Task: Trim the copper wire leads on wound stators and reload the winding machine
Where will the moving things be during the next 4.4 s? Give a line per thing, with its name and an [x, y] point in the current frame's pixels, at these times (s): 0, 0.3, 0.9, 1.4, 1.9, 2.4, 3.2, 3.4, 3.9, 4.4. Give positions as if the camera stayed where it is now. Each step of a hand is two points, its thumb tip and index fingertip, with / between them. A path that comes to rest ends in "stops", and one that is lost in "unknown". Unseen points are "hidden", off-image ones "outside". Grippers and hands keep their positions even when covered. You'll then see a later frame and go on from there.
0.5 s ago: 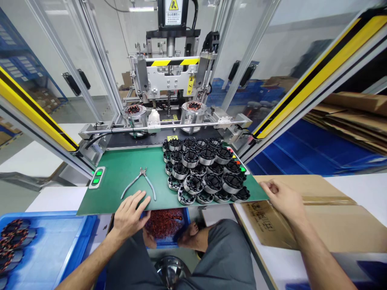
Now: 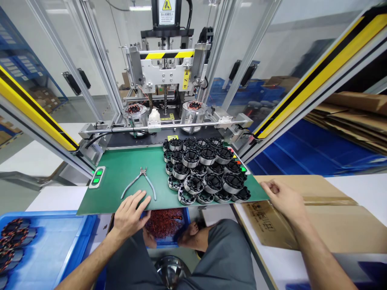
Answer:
blue-handled wire cutters: [141, 178] [141, 178] [141, 178] [141, 178] [141, 178] [132, 179] [271, 232] [282, 238] [312, 257] hidden
left hand: [147, 205]/[150, 197] [147, 204]/[150, 197] [147, 205]/[150, 197] [147, 206]/[151, 196] [135, 183]/[130, 177] [124, 180]/[123, 183] [247, 252]/[261, 253] [247, 265]/[251, 249] [200, 260]/[214, 252] [198, 272]/[220, 266]
right hand: [260, 183]/[268, 191] [260, 184]/[268, 190] [260, 184]/[267, 190] [262, 182]/[268, 190] [263, 181]/[267, 191] [270, 182]/[270, 191] [224, 270]/[196, 250] unknown

